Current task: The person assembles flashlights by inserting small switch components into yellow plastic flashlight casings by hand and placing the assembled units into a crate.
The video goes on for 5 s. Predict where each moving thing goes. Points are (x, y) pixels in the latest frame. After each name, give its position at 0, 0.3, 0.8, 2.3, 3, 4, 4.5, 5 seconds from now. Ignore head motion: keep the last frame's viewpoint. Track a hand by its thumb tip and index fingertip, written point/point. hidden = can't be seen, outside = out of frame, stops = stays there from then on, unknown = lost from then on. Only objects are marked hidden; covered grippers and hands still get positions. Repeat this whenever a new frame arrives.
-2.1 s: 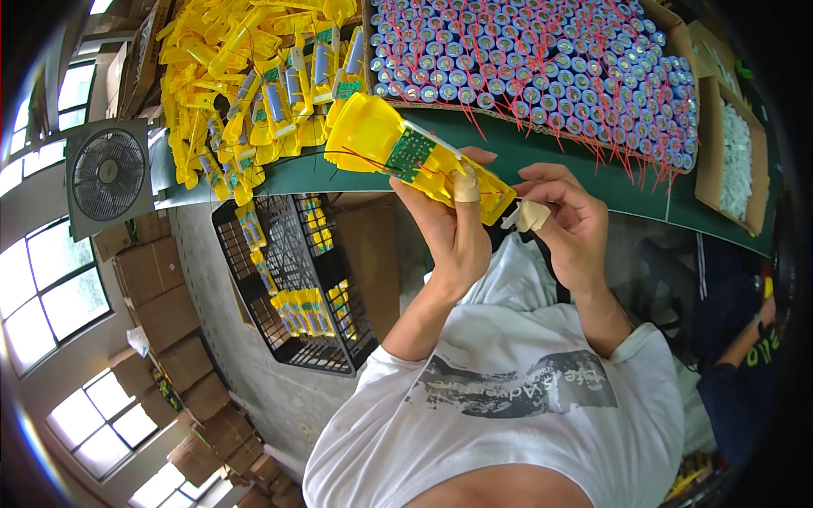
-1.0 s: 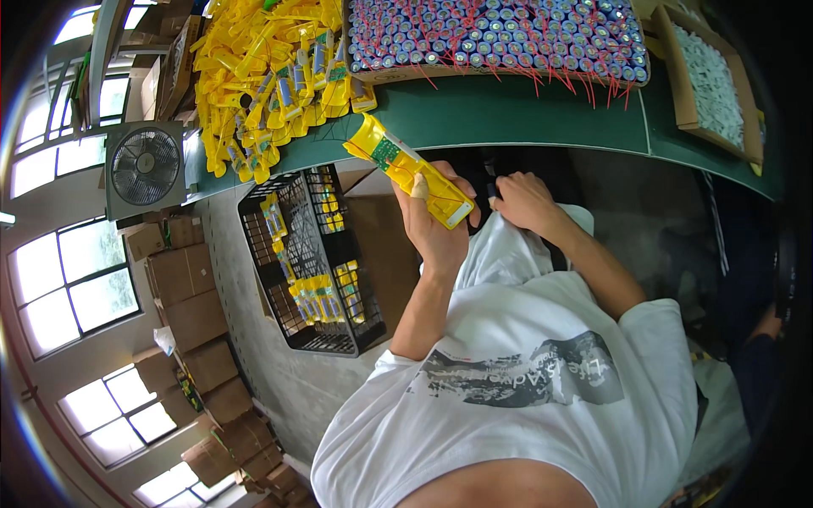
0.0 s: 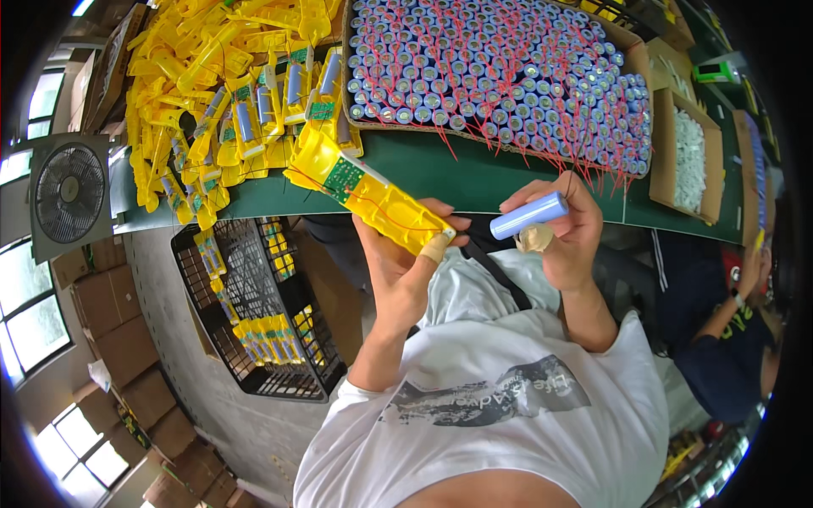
yellow flashlight casing with circuit board: (368, 193) (404, 188) (449, 175) (473, 182) (478, 183) (468, 185) (466, 184) (468, 191)
blue cylindrical battery: (528, 216) (532, 234) (510, 219) (490, 187) (486, 273) (490, 186) (481, 186) (479, 195)
small white plastic switch piece: (445, 237) (484, 206) (508, 182) hidden (525, 184) hidden hidden hidden
left hand: (443, 232)/(391, 184) (480, 207)/(425, 167) (476, 232)/(467, 216) (460, 189)/(456, 181) (461, 187)/(455, 183) (461, 190)/(456, 184) (460, 191)/(455, 183) (456, 199)/(459, 182)
right hand: (523, 231)/(543, 205) (523, 251)/(538, 221) (506, 234)/(515, 208) (505, 198)/(493, 170) (491, 289)/(489, 273) (500, 203)/(501, 182) (496, 199)/(486, 181) (493, 217)/(481, 192)

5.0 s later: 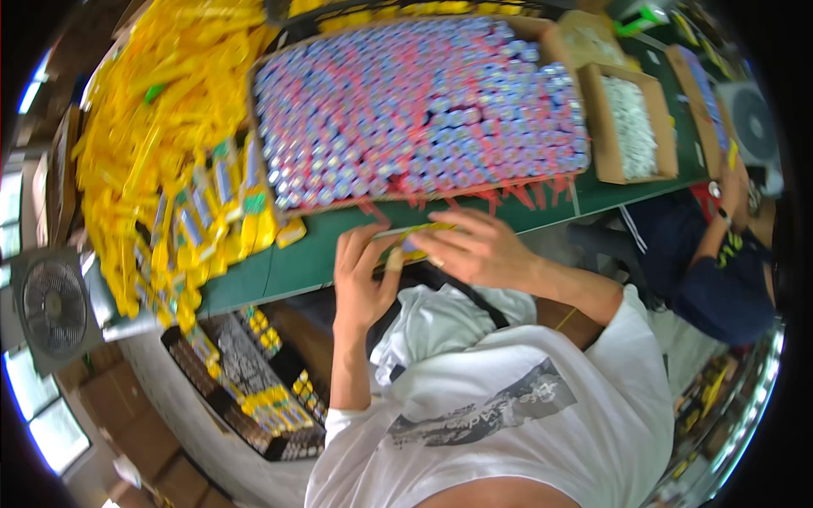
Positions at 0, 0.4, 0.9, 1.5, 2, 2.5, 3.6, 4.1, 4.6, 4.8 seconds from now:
yellow flashlight casing with circuit board: (406, 241) (417, 243) (468, 257) (447, 245) (444, 243) (619, 195) hidden hidden hidden hidden
blue cylindrical battery: (417, 243) (424, 241) (469, 258) (467, 246) (462, 243) (645, 221) hidden hidden hidden hidden
yellow flashlight casing with battery: hidden hidden hidden hidden hidden hidden (256, 309) (257, 305) (236, 331) (223, 376)
small white plastic switch piece: hidden (459, 238) (478, 240) (504, 242) (495, 235) hidden hidden hidden hidden hidden
left hand: (397, 252)/(395, 236) (391, 254)/(392, 240) (433, 262)/(437, 243) (425, 266)/(444, 244) (425, 270)/(435, 249) (476, 327)/(472, 318) (260, 379)/(256, 381) (267, 309)/(263, 303) (239, 349)/(237, 348) (229, 399)/(230, 398)
right hand: (437, 258)/(417, 240) (451, 260)/(441, 208) (492, 281)/(479, 263) (491, 264)/(505, 229) (484, 257)/(498, 236) (641, 246)/(661, 241) (688, 198)/(689, 196) (533, 224)/(530, 216) (451, 287)/(447, 282) (395, 320)/(388, 316)

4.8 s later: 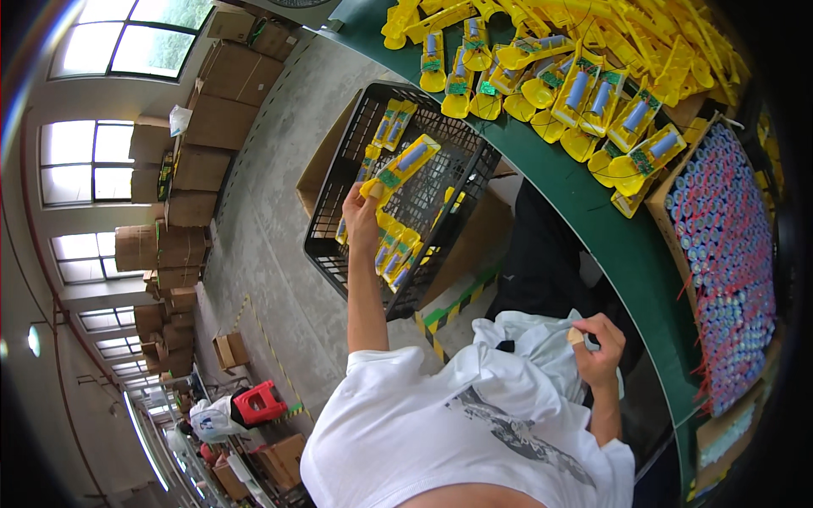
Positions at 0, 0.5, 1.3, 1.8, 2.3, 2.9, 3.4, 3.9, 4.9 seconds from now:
yellow flashlight casing with battery: (400, 169) (575, 264) (660, 293) (666, 275) (695, 269) (697, 283) (711, 278) (713, 284) (717, 299)
small white plastic switch piece: hidden (629, 290) (676, 352) hidden hidden (669, 330) (679, 339) (677, 336) (673, 352)
left hand: (379, 186)/(379, 186) (527, 228)/(536, 221) (664, 332)/(669, 245) (660, 276)/(678, 248) (684, 258)/(705, 256) (689, 273)/(711, 277) (709, 271)/(719, 305) (712, 277)/(730, 280) (712, 281)/(734, 272)
right hand: (579, 328)/(582, 321) (616, 305)/(629, 260) (653, 365)/(682, 316) (638, 366)/(678, 321) (645, 340)/(704, 282) (640, 340)/(685, 320) (672, 341)/(696, 333) (692, 346)/(702, 337) (681, 370)/(705, 321)

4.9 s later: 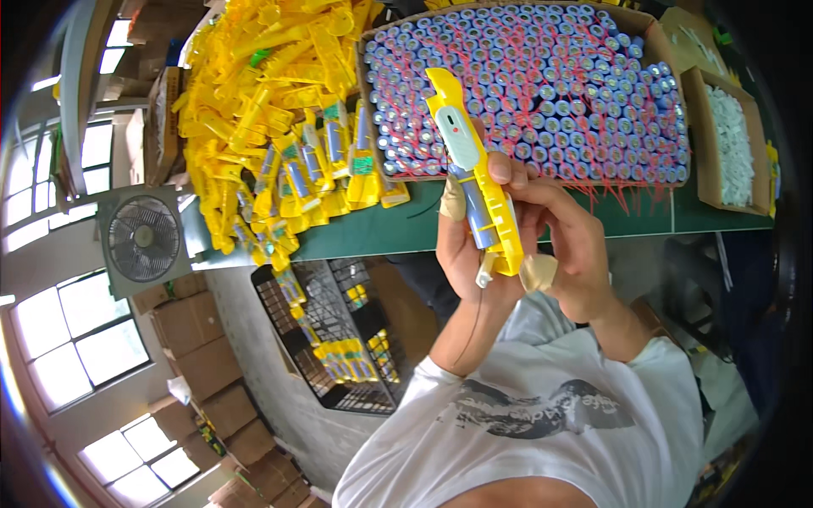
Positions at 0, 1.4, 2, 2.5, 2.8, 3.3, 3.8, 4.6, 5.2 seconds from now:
yellow flashlight casing with battery: (474, 174) (425, 200) (376, 234) (425, 197) (438, 184) (442, 219) (455, 227) (622, 160) hidden
small white plastic switch piece: (485, 271) (521, 248) (564, 272) (538, 255) (535, 248) (535, 239) hidden hidden hidden
left hand: (438, 184)/(471, 122) (480, 225)/(407, 175) (377, 262)/(367, 196) (449, 229)/(430, 168) (479, 234)/(451, 172) (493, 269)/(442, 194) (489, 248)/(446, 190) (651, 181)/(622, 129) (570, 306)/(579, 281)
right hand: (519, 267)/(508, 191) (516, 268)/(531, 212) (552, 281)/(563, 263) (556, 265)/(549, 253) (547, 252)/(538, 223) (526, 250)/(536, 210) (527, 262)/(520, 230) (658, 222)/(654, 191) unknown

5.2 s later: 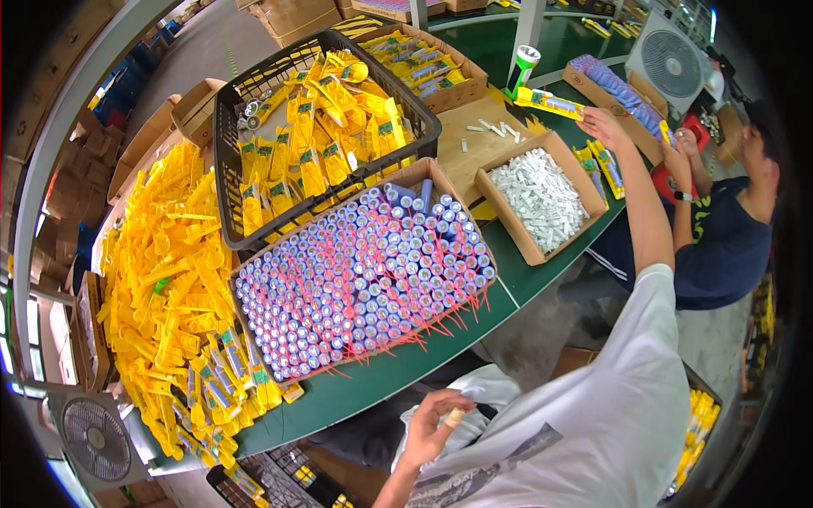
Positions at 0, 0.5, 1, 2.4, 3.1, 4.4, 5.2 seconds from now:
yellow flashlight casing with battery: (550, 104) (550, 112) (529, 114) hidden hidden (543, 117) (543, 117)
yellow flashlight casing with battery: hidden hidden hidden (269, 486) (255, 405) (370, 308) (364, 325)
left hand: (460, 412)/(457, 392) (451, 394)/(449, 379) (454, 393)/(449, 378) (272, 484)/(272, 487) (290, 419)/(251, 413) (359, 342)/(374, 306) (354, 344)/(379, 315)
right hand: (578, 106)/(573, 108) (573, 112)/(567, 114) (496, 99)/(487, 104) (386, 458)/(381, 443) (327, 459)/(330, 470) (412, 362)/(402, 332) (408, 350)/(404, 334)

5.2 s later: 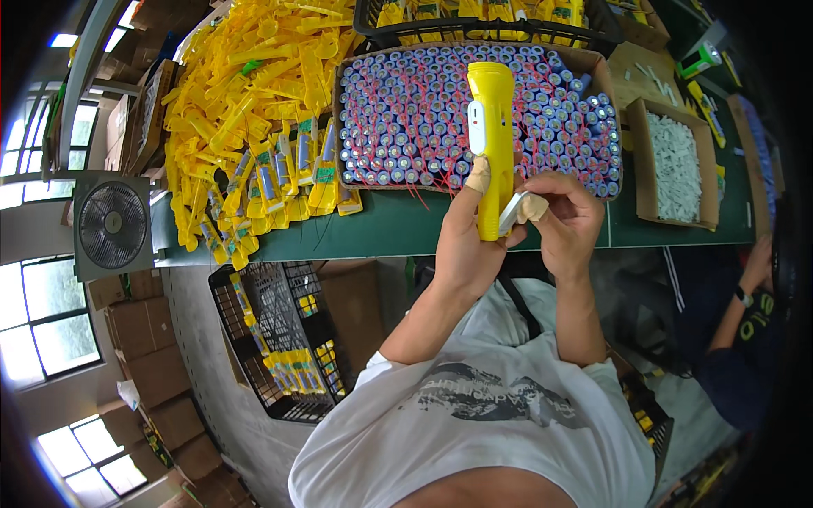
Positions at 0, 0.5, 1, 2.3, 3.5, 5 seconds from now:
yellow flashlight casing with battery: (490, 152) (480, 157) (453, 153) (356, 163) (403, 206) (408, 226)
small white plastic switch piece: (511, 213) (485, 217) (477, 209) (462, 231) (520, 226) (497, 214)
left hand: (469, 165)/(506, 155) (462, 177)/(499, 173) (438, 173)/(473, 162) (375, 170)/(376, 144) (444, 208)/(409, 177) (455, 235)/(411, 202)
right hand: (522, 205)/(526, 186) (492, 195)/(501, 173) (476, 190)/(485, 166) (469, 243)/(464, 230) (534, 232)/(528, 207) (503, 216)/(507, 206)

